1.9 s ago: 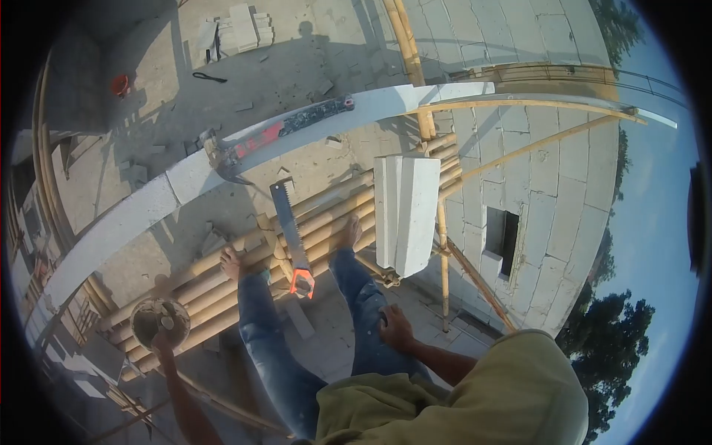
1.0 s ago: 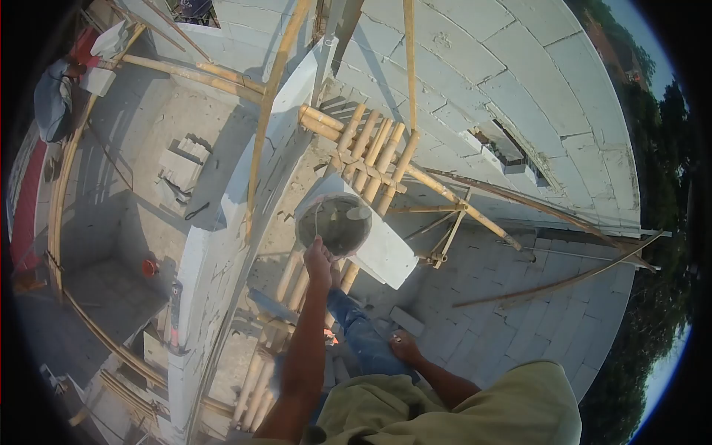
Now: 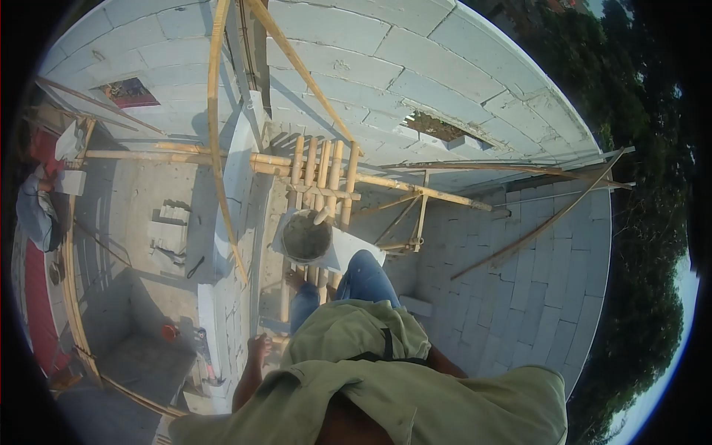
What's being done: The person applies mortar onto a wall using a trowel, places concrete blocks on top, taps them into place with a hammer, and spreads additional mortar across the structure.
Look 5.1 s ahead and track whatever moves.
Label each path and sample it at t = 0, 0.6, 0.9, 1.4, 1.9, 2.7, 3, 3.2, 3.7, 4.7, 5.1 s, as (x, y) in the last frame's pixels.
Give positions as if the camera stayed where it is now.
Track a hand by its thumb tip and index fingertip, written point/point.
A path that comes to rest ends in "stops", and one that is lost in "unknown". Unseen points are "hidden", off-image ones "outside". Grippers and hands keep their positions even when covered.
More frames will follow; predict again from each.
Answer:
left hand: (266, 330)/(268, 334) (271, 284)/(273, 284) (282, 261)/(285, 264) (299, 259)/(296, 266) (343, 258)/(344, 265) (309, 255)/(310, 263) (298, 265)/(300, 270) (297, 262)/(297, 266) (299, 260)/(302, 260) (303, 265)/(305, 266) (307, 262)/(309, 263)
right hand: (398, 326)/(398, 328) (396, 256)/(396, 260) (388, 155)/(390, 158) (368, 131)/(369, 135) (361, 143)/(359, 145) (359, 140)/(335, 137) (336, 151)/(307, 144) (326, 156)/(297, 149) (306, 159)/(282, 146) (336, 215)/(324, 221) (318, 219)/(314, 217)

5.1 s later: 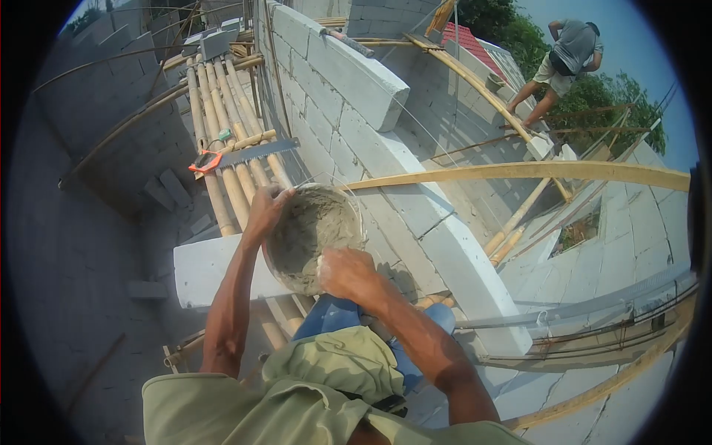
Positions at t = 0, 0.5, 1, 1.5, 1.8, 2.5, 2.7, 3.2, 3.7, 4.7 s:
mortar bucket: (314, 238) (319, 252) (331, 258) (337, 259) (315, 252) (305, 247) (303, 247) (303, 247) (302, 249) (337, 257)
wooden-handled trowel: (320, 260) (337, 268) (354, 246) (325, 289) (355, 287) (453, 180) (435, 149) (429, 164) (462, 219) (336, 300)
left hand: (290, 188)/(286, 196) (279, 210)/(280, 220) (300, 218)/(294, 225) (301, 225)/(296, 233) (271, 216)/(273, 228) (255, 213)/(259, 225) (256, 215)/(258, 229) (257, 214)/(262, 224) (256, 215)/(259, 227) (297, 219)/(294, 230)
right hand: (320, 270)/(328, 270) (352, 283)/(356, 282) (367, 273)/(364, 257) (333, 297)/(338, 288) (378, 292)/(366, 289) (457, 180)/(452, 182) (442, 155)/(436, 154) (438, 172)/(436, 171) (461, 225)/(462, 222) (359, 306)/(349, 306)

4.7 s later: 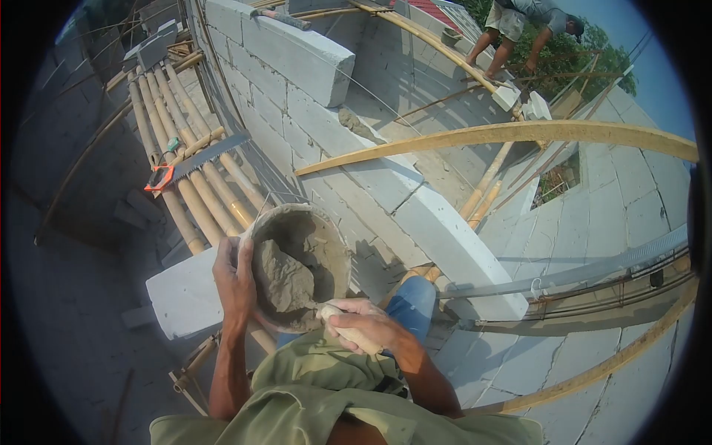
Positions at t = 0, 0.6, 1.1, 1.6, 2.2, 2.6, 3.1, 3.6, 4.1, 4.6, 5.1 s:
mortar bucket: (298, 267) (266, 260) (266, 260) (267, 260) (268, 261) (267, 260) (273, 261) (266, 259) stops
wooden-handled trowel: (313, 305) (422, 170) (421, 188) (334, 166) (330, 156) (321, 164) (316, 266) (290, 269) stops
left hand: (245, 237)/(246, 247) (207, 232)/(215, 245) (207, 233)/(215, 246) (208, 232)/(216, 243) (208, 233)/(214, 247) (208, 232)/(214, 245) (212, 234)/(217, 248) (201, 309)/(207, 311) (314, 428)/(339, 429) (298, 424)/(321, 415) (283, 422)/(307, 411)
right hand: (333, 318)/(324, 317) (417, 187)/(416, 182) (418, 207)/(425, 194) (323, 174)/(326, 176) (321, 150)/(320, 153) (319, 166)/(317, 171) (323, 286)/(320, 259) (288, 293)/(287, 271) (286, 275)/(284, 263) (275, 399)/(277, 394) (300, 394)/(292, 389)

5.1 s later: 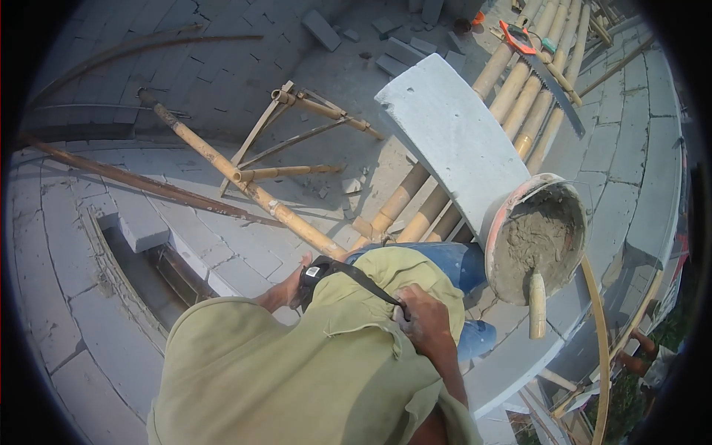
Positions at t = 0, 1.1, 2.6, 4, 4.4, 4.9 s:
left hand: (310, 253)/(331, 273) (339, 201)/(332, 211) (312, 268)/(315, 262) (314, 273)/(325, 259) (344, 275)/(368, 243) (340, 269)/(354, 248)
right hand: (394, 307)/(396, 295) (426, 327)/(424, 320) (332, 263)/(326, 263) (369, 272)/(371, 267) (368, 274)/(370, 271) (362, 270)/(364, 266)

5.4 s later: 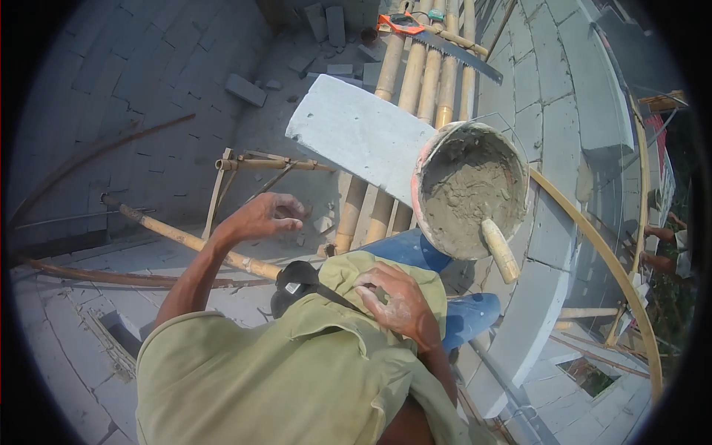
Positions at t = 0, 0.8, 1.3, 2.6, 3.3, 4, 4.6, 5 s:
mortar bucket: (471, 190) (471, 190) (473, 202) (454, 188) (453, 186) stops
wooden-handled trowel: (487, 222) (487, 222) (498, 242) (593, 252) (591, 275) (555, 310) (552, 290) (584, 261)
left hand: (300, 227)/(301, 216) (403, 164)/(388, 169) (495, 122)/(477, 142) (458, 109)/(439, 129) (459, 110)/(446, 131) stops
right hand: (365, 288)/(365, 282) (538, 274)/(545, 273) (497, 264)/(507, 255) (596, 265)/(606, 258) (582, 302)/(590, 288) (537, 320)/(553, 318) (531, 303)/(551, 304) (580, 273)/(585, 269)

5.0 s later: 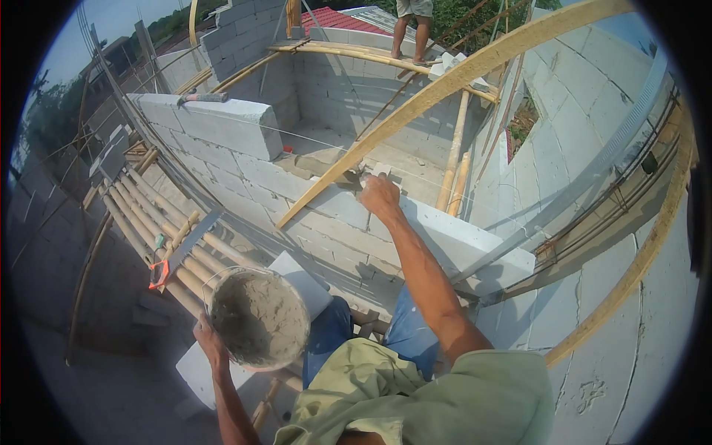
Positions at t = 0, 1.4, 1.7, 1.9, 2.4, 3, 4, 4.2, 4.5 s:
mortar bucket: (258, 318) (292, 314) (287, 313) (265, 316) (258, 315) stops
wooden-handled trowel: (359, 181) (298, 341) (318, 333) (381, 270) (404, 234) (399, 235) (415, 245) (401, 258) (414, 237)
left hand: (200, 308)/(217, 318) (234, 294)/(247, 314) (224, 293)/(241, 305) (203, 298)/(221, 301) (201, 301)/(217, 306) stops
right hand: (367, 189)/(368, 180) (305, 351)/(319, 355) (351, 330)/(335, 347) (399, 289)/(383, 289) (404, 258)/(411, 241) (392, 258)/(399, 243) (400, 265)/(416, 251) (391, 277)/(404, 262) (405, 247)/(404, 240)

